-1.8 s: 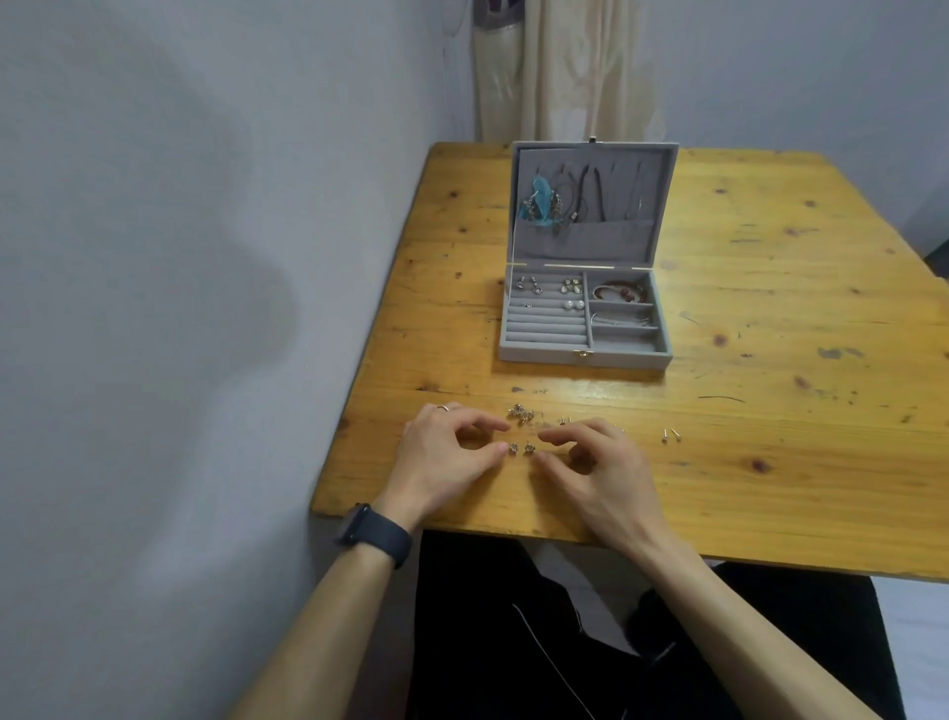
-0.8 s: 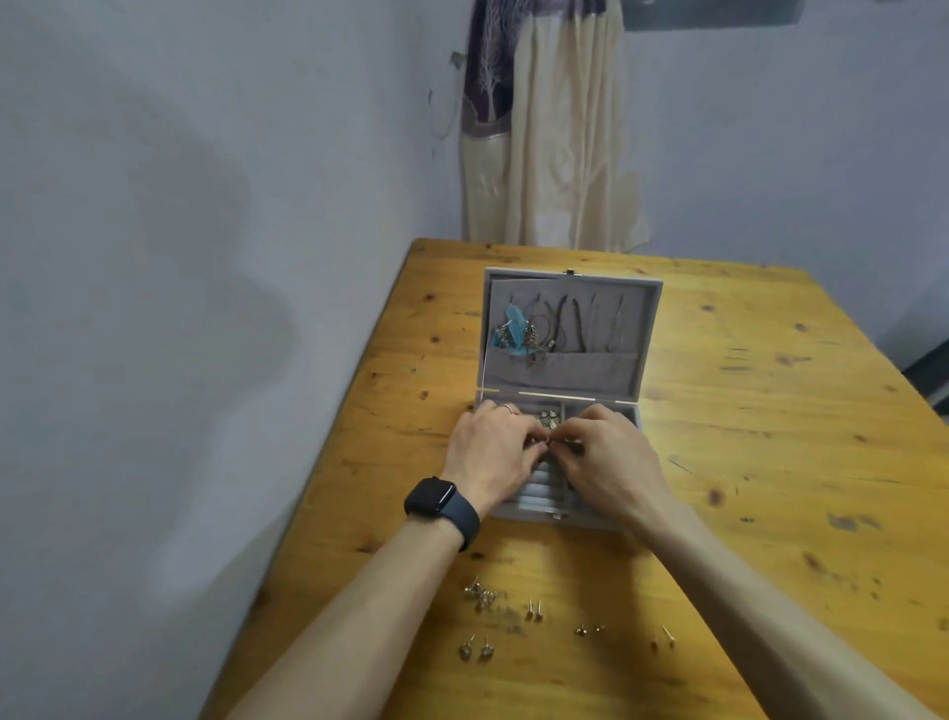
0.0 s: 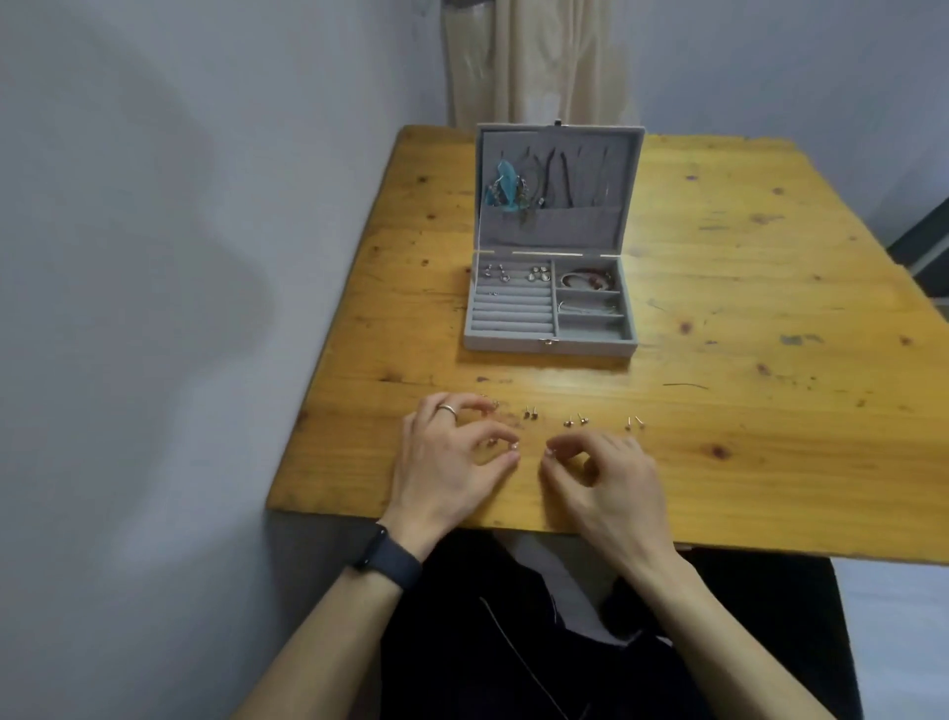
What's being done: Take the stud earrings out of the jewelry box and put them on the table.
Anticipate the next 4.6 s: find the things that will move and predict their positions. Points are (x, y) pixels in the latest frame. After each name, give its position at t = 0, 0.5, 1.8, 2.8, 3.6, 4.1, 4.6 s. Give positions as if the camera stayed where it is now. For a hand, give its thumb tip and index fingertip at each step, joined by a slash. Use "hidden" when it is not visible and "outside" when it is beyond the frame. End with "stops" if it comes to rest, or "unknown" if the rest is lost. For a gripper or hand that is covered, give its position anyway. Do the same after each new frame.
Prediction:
pearl stud earring: (515, 445) (526, 448) (539, 436) stops
pearl stud earring: (549, 451) (542, 453) (556, 444) (560, 431) stops
left hand: (520, 454)/(514, 441) (533, 451)/(525, 436) (536, 440)/(531, 420) (479, 283)/(481, 273) (484, 281)/(484, 277) (488, 281)/(494, 280) (544, 325)/(537, 326)
right hand: (545, 463)/(552, 456) (540, 458)/(547, 450) (549, 457)/(555, 441) (561, 304)/(558, 292) (495, 285)/(494, 288) (566, 314)/(566, 311) (623, 376)/(624, 370)

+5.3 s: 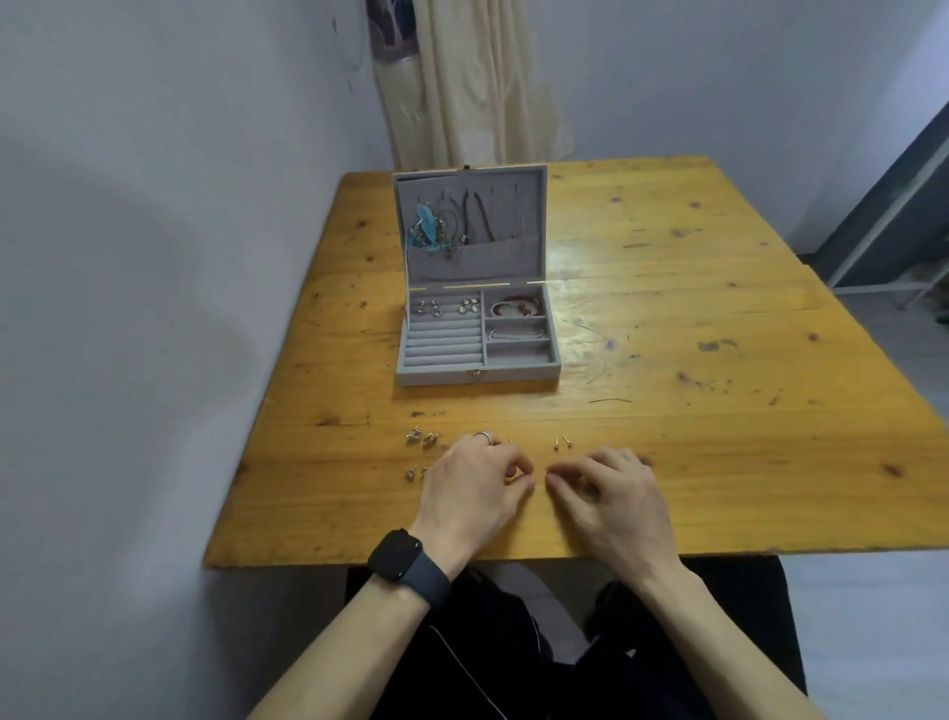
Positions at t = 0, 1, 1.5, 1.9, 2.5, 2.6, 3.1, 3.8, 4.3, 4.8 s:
gold oval drop earring: (463, 306) (463, 306) (463, 306) hidden hidden hidden (500, 313) (526, 515) (529, 510) (529, 507)
gold oval drop earring: (473, 304) (473, 304) (490, 313) (505, 321) (531, 335) (534, 348) (582, 402) (547, 519) (544, 506) (543, 506)
left hand: (539, 465)/(531, 457) (418, 340)/(420, 327) (455, 283)/(453, 277) (460, 287)/(463, 285) (454, 291)/(445, 293) (459, 291)/(446, 294) (496, 304)/(496, 305) (526, 495)/(522, 500) (525, 485)/(518, 487) (515, 461)/(505, 470)
right hand: (550, 482)/(551, 474) (517, 374)/(514, 357) (476, 298)/(472, 290) (472, 299)/(474, 298) (534, 342)/(533, 335) (540, 352)/(539, 347) (593, 406)/(594, 398) (552, 519)/(548, 519) (546, 493)/(539, 495) (549, 492)/(542, 481)

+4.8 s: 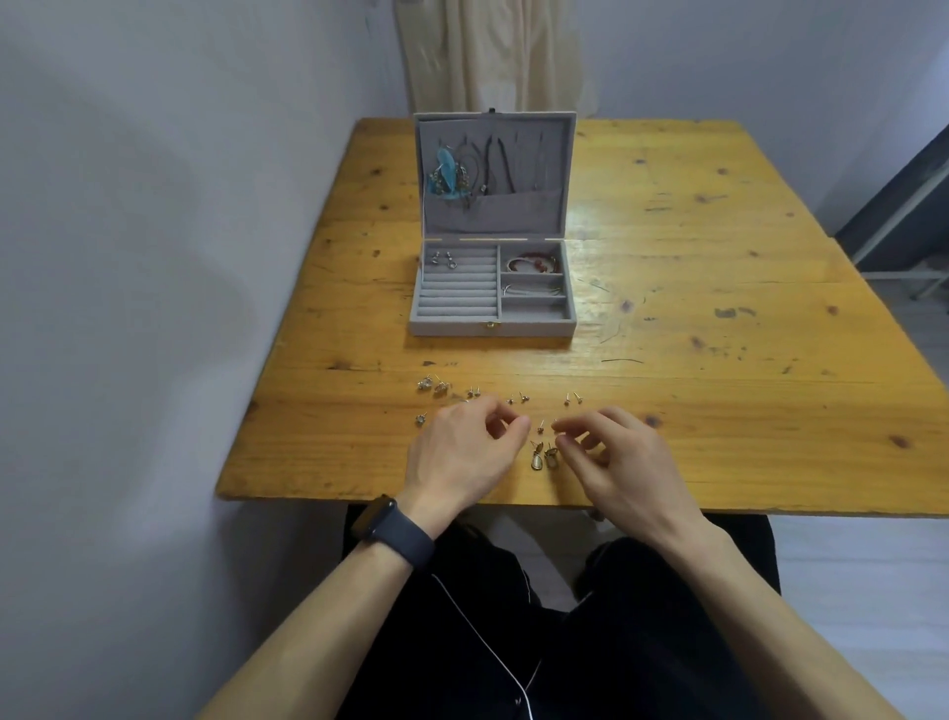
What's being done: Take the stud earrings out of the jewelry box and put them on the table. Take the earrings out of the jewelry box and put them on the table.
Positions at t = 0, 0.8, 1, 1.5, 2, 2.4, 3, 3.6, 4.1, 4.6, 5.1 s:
crystal drop earring: (434, 258) hidden hidden hidden (435, 374) (475, 462) (479, 456) (480, 452) (480, 452) (480, 452) hidden
crystal drop earring: (451, 261) (451, 261) (455, 276) (469, 322) (487, 385) (494, 450) (490, 452) (492, 449) (496, 451) (496, 451) hidden
left hand: (527, 410)/(516, 419) (434, 240)/(435, 238) (434, 237)/(429, 243) (435, 233)/(437, 239) (432, 353)/(435, 354) (479, 437)/(479, 435) (483, 428)/(478, 427) (482, 423)/(480, 422) (469, 362)/(469, 363) (440, 196)/(436, 180) (417, 144)/(420, 96)
right hand: (559, 442)/(551, 432) (460, 254)/(460, 248) (447, 241)/(449, 241) (454, 239)/(452, 242) (488, 385)/(485, 377) (494, 450)/(490, 439) (493, 439)/(492, 431) (493, 440)/(493, 430) (518, 394)/(517, 377) (506, 220)/(511, 198) (442, 148)/(455, 147)

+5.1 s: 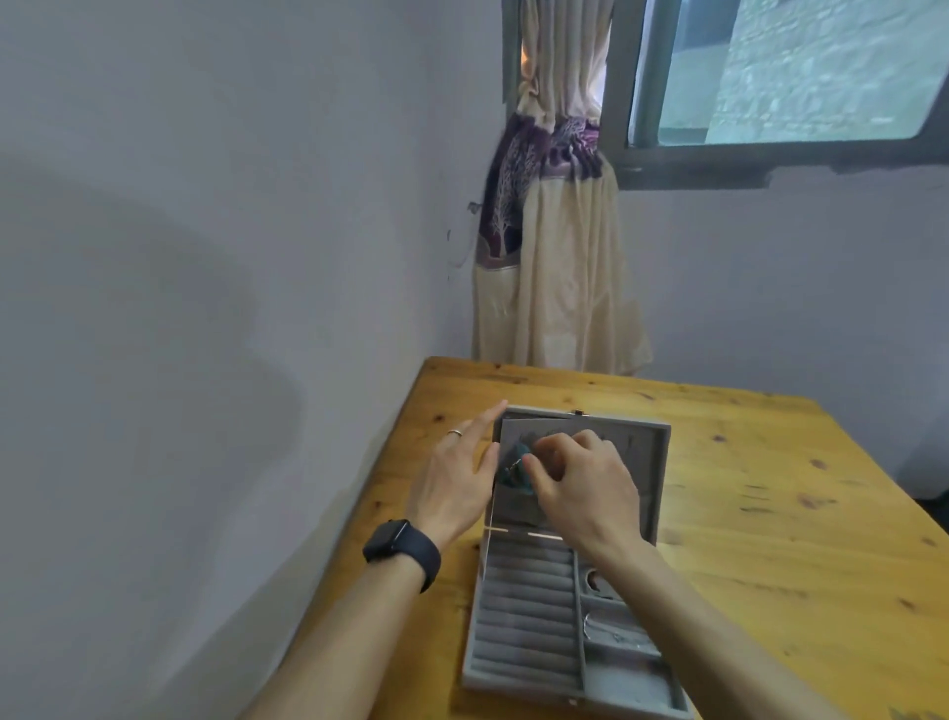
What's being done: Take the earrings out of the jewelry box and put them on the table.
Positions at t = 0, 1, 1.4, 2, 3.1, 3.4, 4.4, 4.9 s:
turquoise feather earring: (520, 462) (509, 472) (514, 475) (513, 473) (540, 480) (547, 492) (566, 550) (584, 567)
left hand: (497, 441)/(506, 397) (497, 451)/(505, 413) (495, 453)/(503, 415) (495, 454)/(503, 415) (543, 429)/(544, 431) (550, 429)/(553, 429) (527, 458)/(511, 452) (535, 444)/(522, 455)
right hand: (524, 453)/(535, 446) (528, 440)/(537, 452) (529, 429)/(538, 436) (522, 440)/(536, 446) (557, 452)/(553, 456) (584, 461)/(577, 455) (593, 486)/(585, 496) (603, 497)/(597, 508)

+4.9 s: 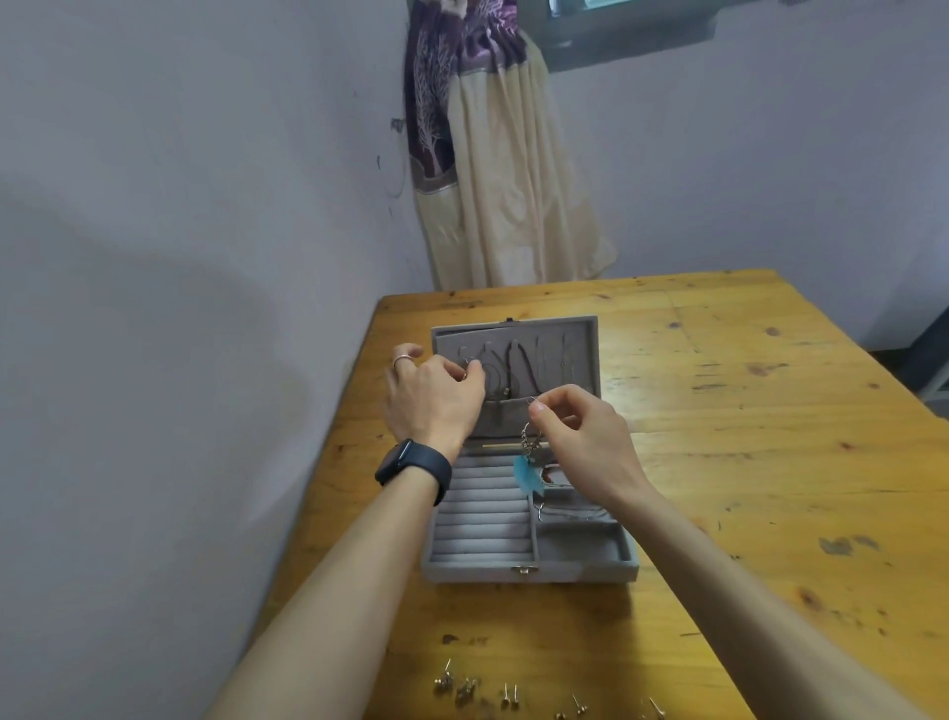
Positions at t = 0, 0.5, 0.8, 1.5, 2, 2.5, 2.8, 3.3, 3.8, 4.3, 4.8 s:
turquoise feather earring: (526, 468) (545, 434) (525, 416) (526, 425) (537, 455) outside outside outside outside outside outside
turquoise feather earring: (465, 382) (469, 391) (472, 396) (469, 394) (465, 432) outside outside outside outside outside outside
left hand: (471, 361)/(462, 375) (463, 364)/(452, 376) (457, 366)/(447, 374) (450, 346)/(445, 355) (451, 394)/(449, 371) (354, 679)/(368, 653) outside/(346, 699) (348, 630)/(358, 612) (361, 622)/(362, 611) (350, 641)/(359, 625) (346, 618)/(359, 600)
right hand: (536, 400)/(532, 411) (540, 386)/(541, 388) (520, 359)/(522, 365) (517, 367)/(519, 371) (537, 388)/(535, 392) (387, 694)/(394, 714) outside (370, 633)/(390, 632) (370, 631)/(385, 616) (370, 646)/(372, 614) (373, 646)/(376, 606)

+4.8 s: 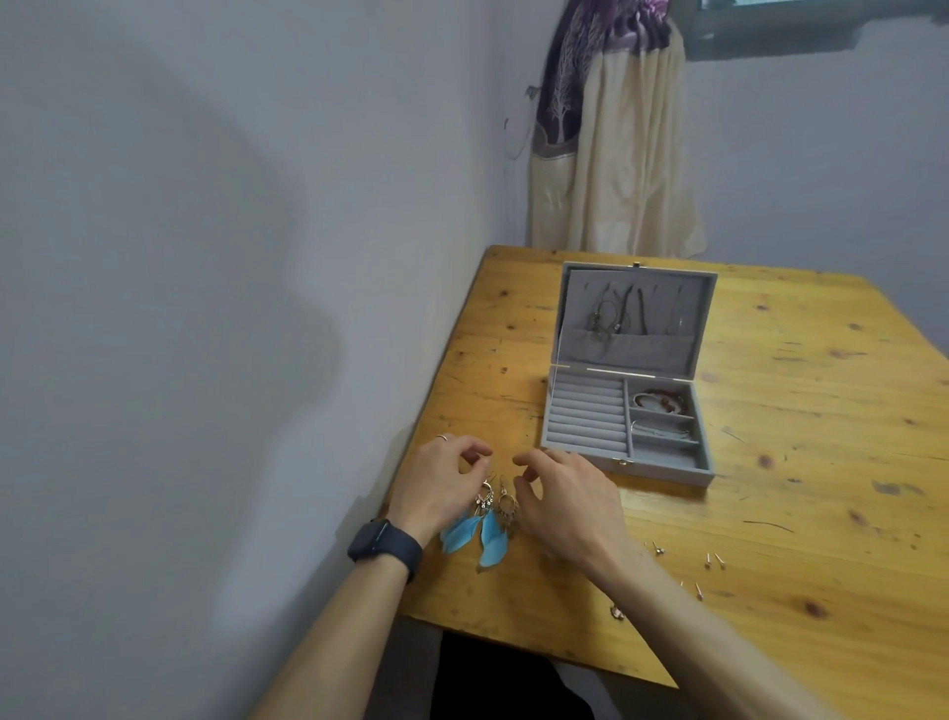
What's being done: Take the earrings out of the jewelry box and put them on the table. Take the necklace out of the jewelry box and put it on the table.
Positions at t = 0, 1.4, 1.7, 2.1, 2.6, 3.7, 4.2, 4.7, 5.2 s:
brown cord pendant necklace: (605, 312) hidden (632, 296) hidden hidden (828, 271) outside outside outside
dark beaded necklace: (632, 307) hidden hidden (643, 305) (642, 306) (775, 249) outside outside outside
left hand: (488, 453)/(494, 447) (578, 274)/(582, 256) (585, 278)/(586, 257) (633, 295)/(623, 287) (626, 288)/(617, 289) (838, 224)/(842, 207) outside outside outside
right hand: (516, 468)/(512, 449) (611, 279)/(613, 285) (653, 256)/(657, 260) (687, 280)/(689, 287) (683, 290)/(685, 295) (889, 212)/(875, 225) outside outside outside

